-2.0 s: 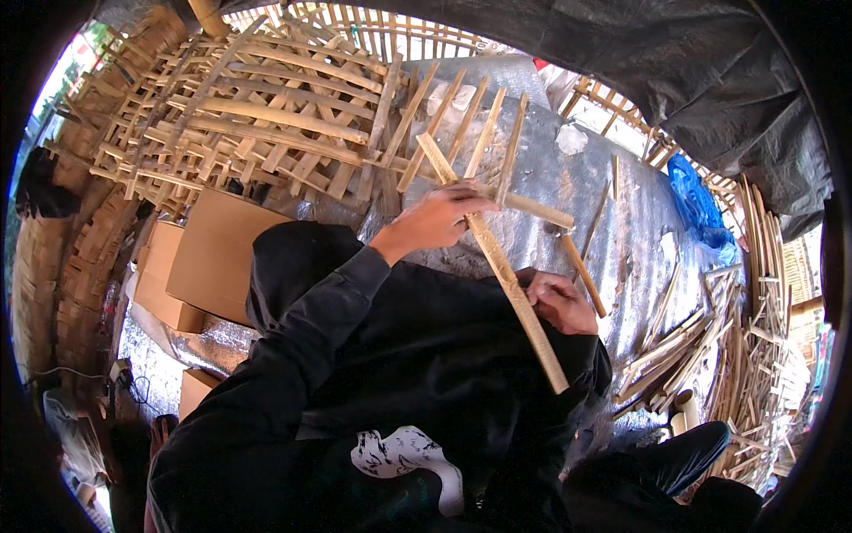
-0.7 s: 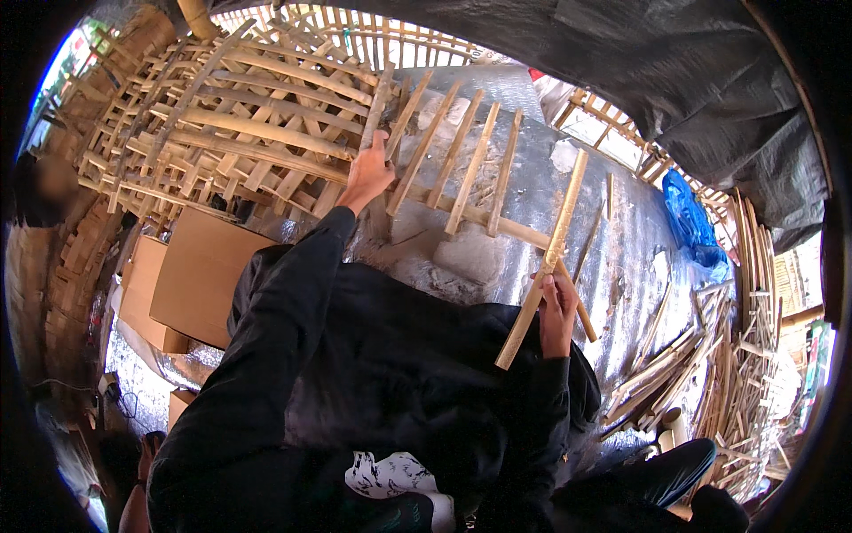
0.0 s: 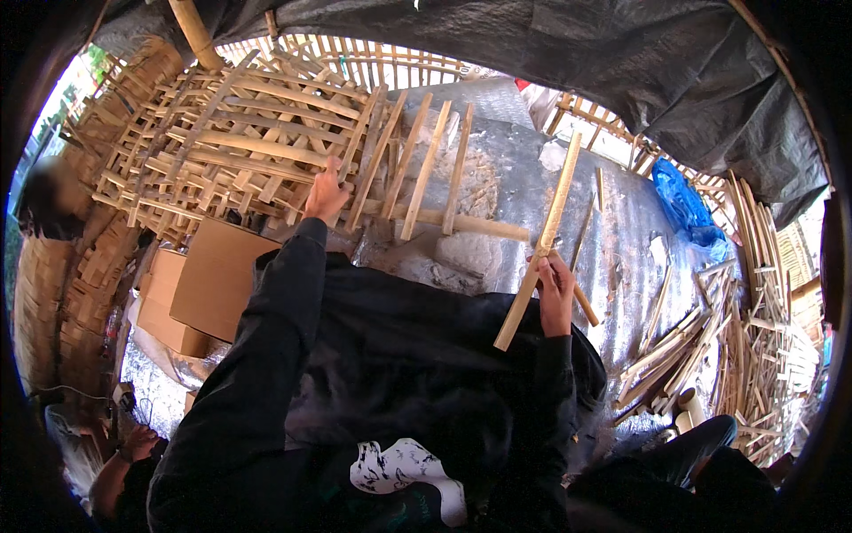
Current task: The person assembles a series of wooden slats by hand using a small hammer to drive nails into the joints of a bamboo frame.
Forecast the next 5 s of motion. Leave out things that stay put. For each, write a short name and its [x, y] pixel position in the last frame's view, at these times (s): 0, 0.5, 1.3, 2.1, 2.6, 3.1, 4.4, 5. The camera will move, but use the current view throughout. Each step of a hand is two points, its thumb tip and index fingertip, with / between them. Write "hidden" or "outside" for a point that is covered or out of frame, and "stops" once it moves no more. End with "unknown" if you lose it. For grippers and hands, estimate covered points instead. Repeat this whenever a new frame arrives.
loose bamboo slat: [546, 241] [542, 242] [499, 183] [487, 188] stops
left hand: [344, 182]/[339, 159] [339, 173]/[330, 155] [462, 236]/[461, 207] [460, 212]/[458, 207] [450, 205]/[456, 209] [437, 219]/[429, 218] [442, 212]/[434, 213] [454, 233]/[456, 235]
right hand: [544, 259]/[535, 265] [542, 259]/[532, 265] [499, 191]/[501, 196] [520, 218]/[523, 224] [540, 272]/[536, 278] [535, 274]/[530, 283] stops

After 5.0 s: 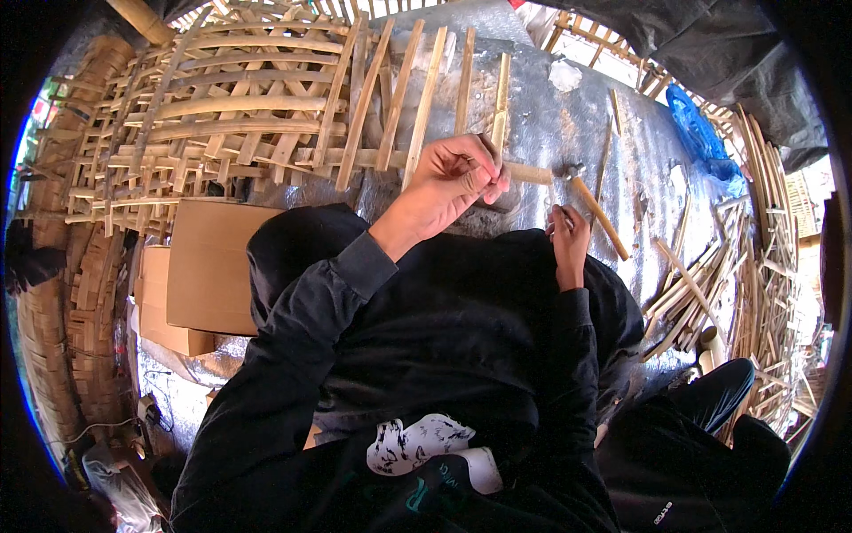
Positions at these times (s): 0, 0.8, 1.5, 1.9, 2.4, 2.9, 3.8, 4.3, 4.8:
small wooden-handled hammer: [599, 213] [599, 213] [599, 213] [599, 213] [599, 213] [599, 213] [599, 213] [589, 206] [584, 173]
left hand: [487, 174]/[488, 175] [479, 171]/[478, 180] [500, 186]/[508, 174] [498, 177]/[513, 140] [497, 183]/[506, 157] [498, 181]/[503, 151] [505, 192]/[515, 176] [493, 165]/[492, 155] [495, 167]/[493, 156]
right hand: [555, 207]/[551, 216] [553, 208]/[549, 216] [514, 204]/[517, 205] [521, 202]/[523, 209] [525, 205]/[526, 211] [525, 204]/[525, 211] [539, 202]/[541, 202] [595, 225]/[604, 219] [566, 200]/[575, 214]

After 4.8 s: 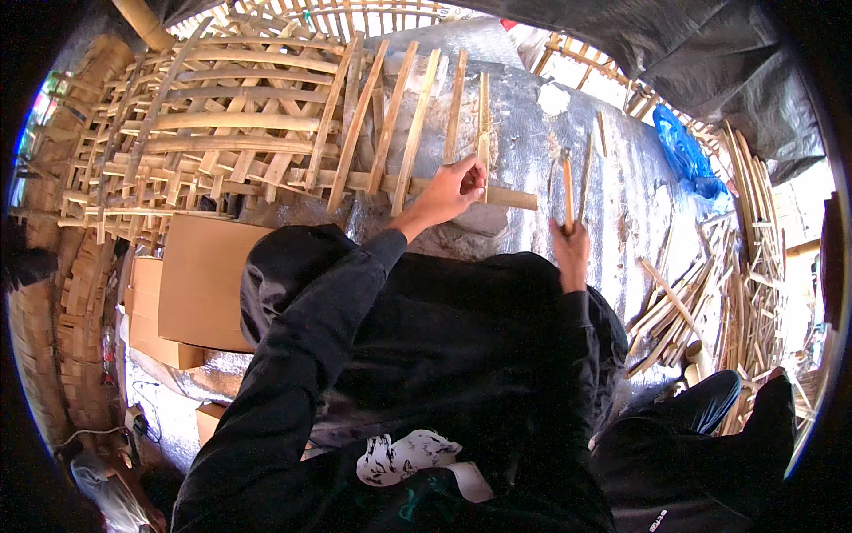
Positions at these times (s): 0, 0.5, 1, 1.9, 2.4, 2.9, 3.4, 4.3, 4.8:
small wooden-handled hammer: [568, 195] [513, 174] [519, 178] [518, 180] [517, 179] [517, 179] [517, 178] [518, 180] [513, 212]
right hand: [551, 222]/[560, 235] [486, 203]/[503, 213] [483, 207]/[502, 217] [481, 207]/[501, 218] [480, 206]/[500, 216] [479, 205]/[500, 215] [479, 205]/[500, 216] [482, 206]/[502, 222] [510, 242]/[519, 259]

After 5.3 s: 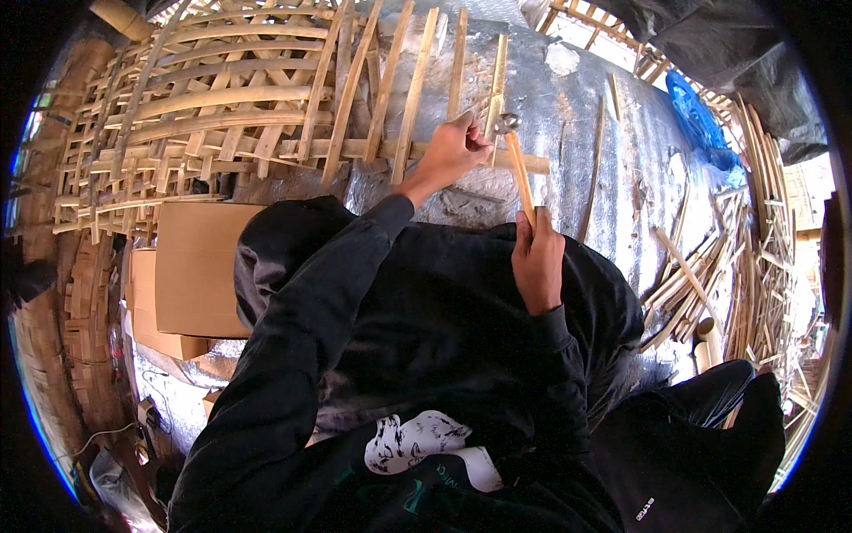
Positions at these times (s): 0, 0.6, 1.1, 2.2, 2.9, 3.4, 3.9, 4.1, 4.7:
loose bamboo slat: [498, 97] [495, 97] [493, 97] [492, 98] [488, 95] [485, 94] [479, 96] [479, 99] [480, 82]
small wooden-handled hammer: [520, 176] [519, 178] [514, 183] [514, 183] [516, 181] [514, 184] [514, 184] [520, 179] [491, 143]
right hand: [520, 215]/[529, 224] [517, 217]/[527, 226] [516, 219]/[525, 227] [518, 218]/[527, 227] [517, 219]/[526, 227] [517, 219]/[527, 227] [516, 222]/[525, 233] [515, 217]/[524, 228] [498, 177]/[508, 173]

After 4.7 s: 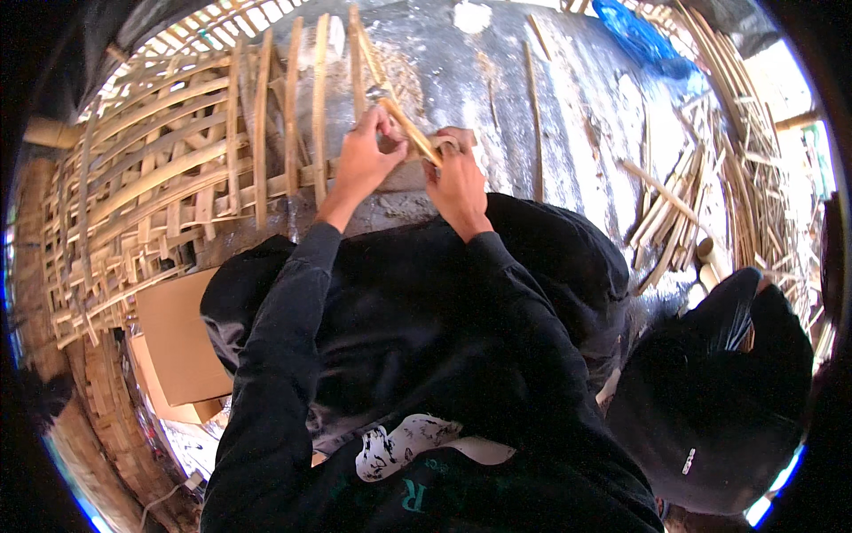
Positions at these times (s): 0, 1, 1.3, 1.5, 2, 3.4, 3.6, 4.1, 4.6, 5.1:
loose bamboo slat: [377, 73] hidden hidden hidden hidden hidden hidden hidden [380, 90] [383, 98]
small wooden-handled hammer: [411, 129] [398, 130] [423, 125] [417, 122] [420, 122] [417, 127] [415, 127] [417, 126] [434, 115] [454, 145]
left hand: [404, 142]/[384, 131] [398, 142]/[380, 129] [406, 142]/[385, 126] [406, 143]/[388, 125] [408, 146]/[390, 122] [409, 147]/[400, 145] [408, 145]/[397, 145] [409, 143]/[399, 141] [416, 151]/[417, 136] [418, 167]/[411, 123]
right hand: [428, 162]/[439, 154] [420, 156]/[432, 147] [424, 145]/[441, 146] [421, 149]/[439, 148] [419, 155]/[441, 147] [417, 155]/[438, 146] [416, 154]/[437, 145] [417, 151]/[440, 147] [445, 150]/[462, 156] [472, 182]/[494, 200]

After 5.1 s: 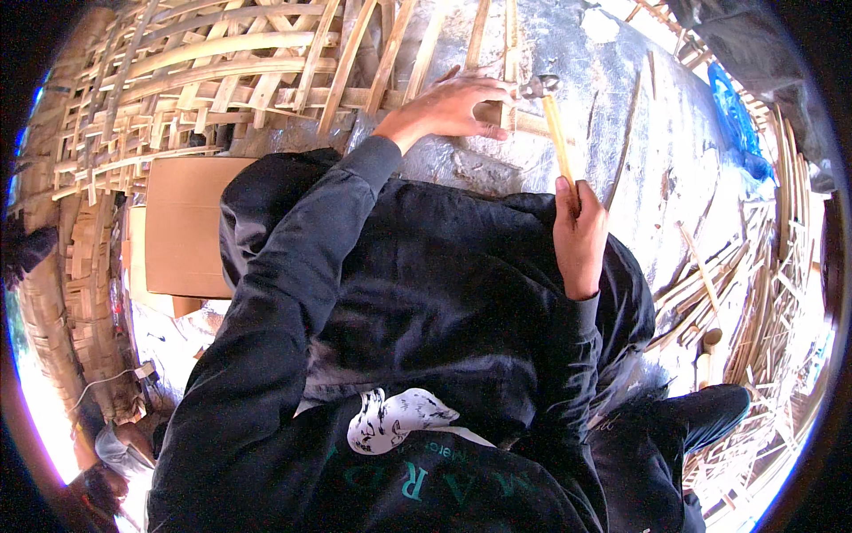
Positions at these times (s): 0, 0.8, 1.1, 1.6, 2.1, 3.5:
left hand: [508, 141]/[515, 97] [514, 107]/[527, 90] [517, 109]/[517, 86] stops

